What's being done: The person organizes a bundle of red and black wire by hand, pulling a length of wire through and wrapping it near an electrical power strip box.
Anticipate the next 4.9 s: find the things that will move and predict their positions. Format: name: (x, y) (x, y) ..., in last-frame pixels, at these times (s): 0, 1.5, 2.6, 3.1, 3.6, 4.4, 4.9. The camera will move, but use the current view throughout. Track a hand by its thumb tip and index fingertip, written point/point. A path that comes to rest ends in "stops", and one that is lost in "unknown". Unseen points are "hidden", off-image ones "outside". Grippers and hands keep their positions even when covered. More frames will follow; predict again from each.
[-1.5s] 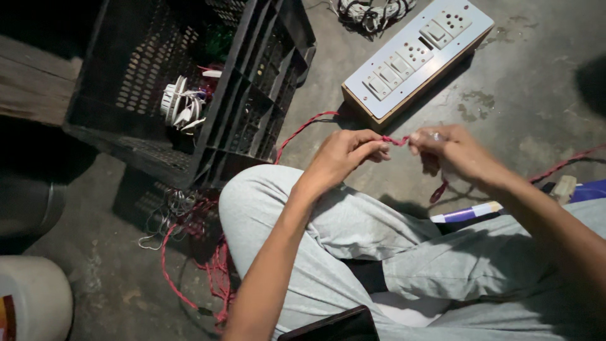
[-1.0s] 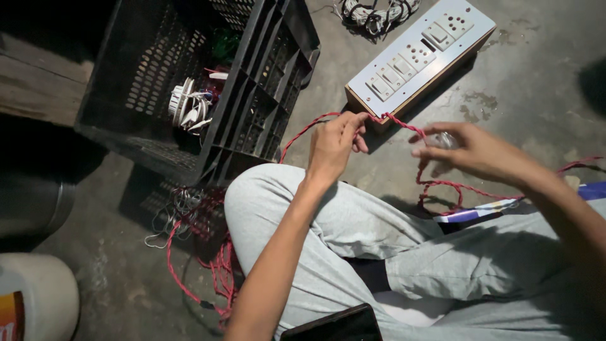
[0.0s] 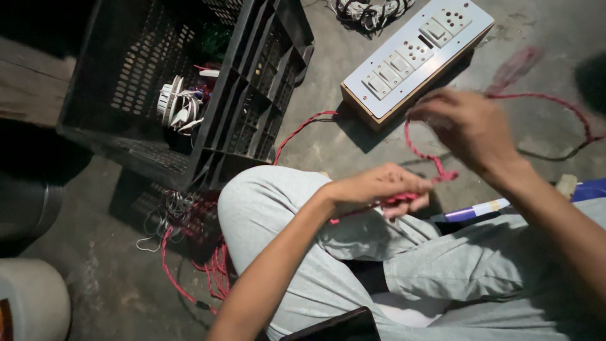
red and black twisted wire: (437, 169) (438, 115) (419, 123) (421, 112) (435, 132) (392, 162) (414, 124)
small clear plastic bag: hidden (554, 92) (481, 120) (481, 110) (486, 118) (485, 126) (485, 130)
left hand: (418, 186)/(414, 210) (392, 143)/(384, 167) (385, 132)/(398, 150) (392, 124)/(405, 145) (413, 141)/(425, 167) (368, 108)/(352, 147) (363, 112)/(355, 139)
right hand: (430, 120)/(418, 113) (532, 108)/(543, 83) (453, 133)/(463, 117) (457, 118)/(465, 104) (457, 110)/(465, 95) (436, 181)/(409, 174) (459, 151)/(459, 152)

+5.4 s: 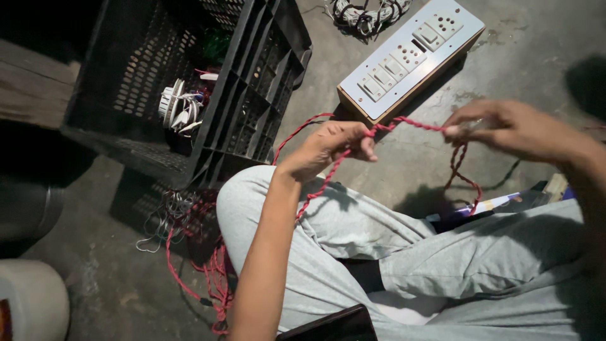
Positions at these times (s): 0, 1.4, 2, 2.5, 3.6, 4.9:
red and black twisted wire: (405, 120) (405, 116) (379, 139) (420, 126) (419, 123) (403, 120)
small clear plastic bag: (469, 125) hidden (402, 155) (471, 101) (467, 117) (435, 194)
left hand: (359, 127)/(366, 147) (395, 138)/(409, 145) (358, 114)/(368, 119) (397, 156)/(400, 154) (392, 134)/(392, 144) (399, 131)/(394, 113)
right hand: (447, 135)/(449, 134) (428, 113)/(431, 103) (394, 163)/(395, 148) (455, 112)/(455, 111) (447, 140)/(437, 126) (421, 202)/(407, 165)

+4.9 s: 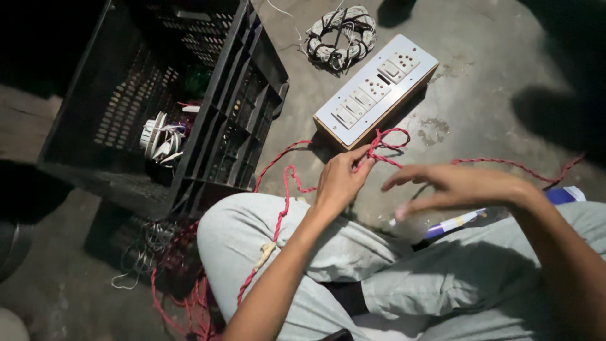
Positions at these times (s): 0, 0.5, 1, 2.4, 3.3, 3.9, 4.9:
red and black twisted wire: (377, 152) (380, 149) (414, 162) (421, 190) (397, 163) (416, 200) (428, 145)
small clear plastic bag: (407, 227) (419, 174) stops
left hand: (374, 162)/(368, 145) (359, 150)/(361, 151) (373, 164)/(379, 165) (379, 182)/(383, 174) (363, 147)/(378, 146) (399, 216)/(411, 218) (376, 156)/(376, 150)
right hand: (399, 228)/(383, 193) (433, 197)/(436, 185) (485, 126)/(493, 106) (523, 144)/(511, 145) (453, 142)/(454, 144) (469, 121)/(466, 118) (495, 166)/(475, 170)

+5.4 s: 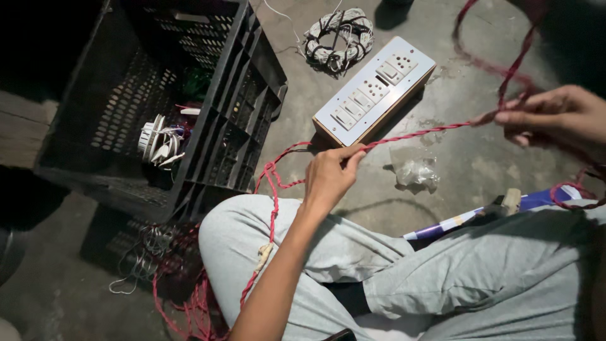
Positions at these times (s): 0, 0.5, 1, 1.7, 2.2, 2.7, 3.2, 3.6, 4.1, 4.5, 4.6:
red and black twisted wire: (421, 133) (401, 160) (404, 147) (410, 135) (404, 156) (378, 174) (380, 163) (391, 148) (380, 166) (395, 146) (395, 150)
left hand: (364, 155)/(363, 148) (399, 181)/(406, 141) (380, 155)/(383, 140) (381, 168)/(378, 144) (364, 155)/(374, 139) (326, 133)/(361, 120) (348, 151)/(352, 118) (380, 171)/(385, 145) (334, 137)/(345, 141) (391, 168)/(380, 162) (393, 175)/(382, 171)
right hand: (500, 118)/(489, 128) (428, 159)/(425, 166) (420, 150)/(412, 146) (441, 137)/(444, 147) (428, 151)/(437, 145) (396, 184)/(385, 175) (431, 176)/(435, 186) (432, 135)/(434, 158) (456, 129)/(453, 149) (437, 141)/(441, 149) (430, 151)/(435, 155)

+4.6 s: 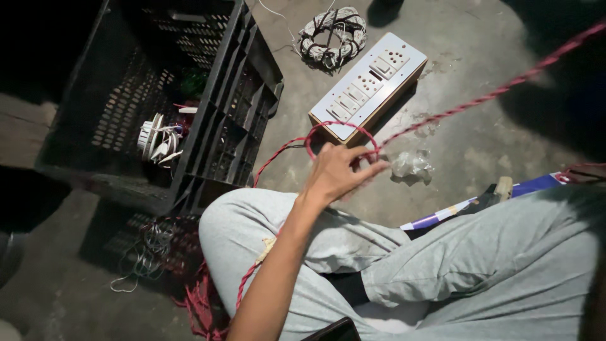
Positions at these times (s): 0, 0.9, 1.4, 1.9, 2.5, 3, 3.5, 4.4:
red and black twisted wire: (386, 142) (423, 165) (423, 174) (458, 148) (453, 148) (418, 151) (402, 179) (410, 153)
left hand: (386, 166)/(374, 163) (384, 189)/(390, 197) (381, 162)/(389, 180) (425, 189)/(430, 196) (434, 198)/(425, 195) (367, 168)/(366, 170) (361, 152)/(358, 170) (359, 172)/(363, 171)
right hand: (421, 142)/(426, 146) (511, 160)/(517, 128) (464, 120)/(480, 136) (501, 85)/(505, 87) (471, 87)/(476, 87) (452, 102)/(456, 111) (399, 156)/(417, 122) (424, 126)/(431, 120)

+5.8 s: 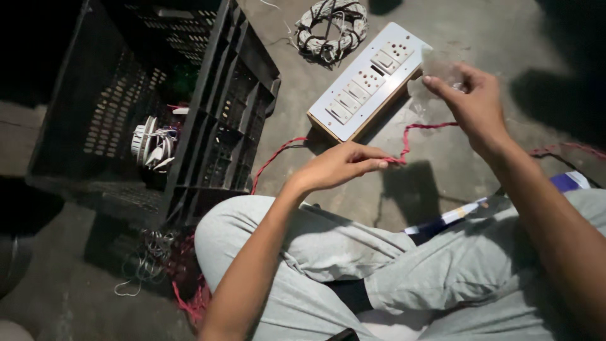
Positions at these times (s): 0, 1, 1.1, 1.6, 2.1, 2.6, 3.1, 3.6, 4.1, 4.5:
red and black twisted wire: (405, 147) (360, 121) (359, 122) (360, 118) (359, 115) (379, 116) (412, 165) (399, 149) (388, 143) (367, 120)
small clear plastic bag: (437, 76) (374, 129) (374, 130) (371, 139) (365, 137) (397, 123) (405, 97) (397, 100) (407, 109) hidden
left hand: (384, 171)/(398, 164) (352, 122)/(360, 127) (352, 120)/(358, 124) (340, 111)/(348, 122) (348, 111)/(360, 116) (351, 109)/(361, 125) (401, 174)/(417, 170) (395, 147)/(401, 164) (388, 137)/(387, 159) (301, 145)/(312, 165)
right hand: (423, 90)/(428, 85) (368, 139)/(364, 121) (366, 138)/(363, 120) (377, 127)/(362, 119) (367, 144)/(358, 113) (398, 111)/(400, 132) (411, 91)/(414, 111) (405, 97)/(400, 109) (393, 111)/(402, 126) (433, 77)/(435, 104)

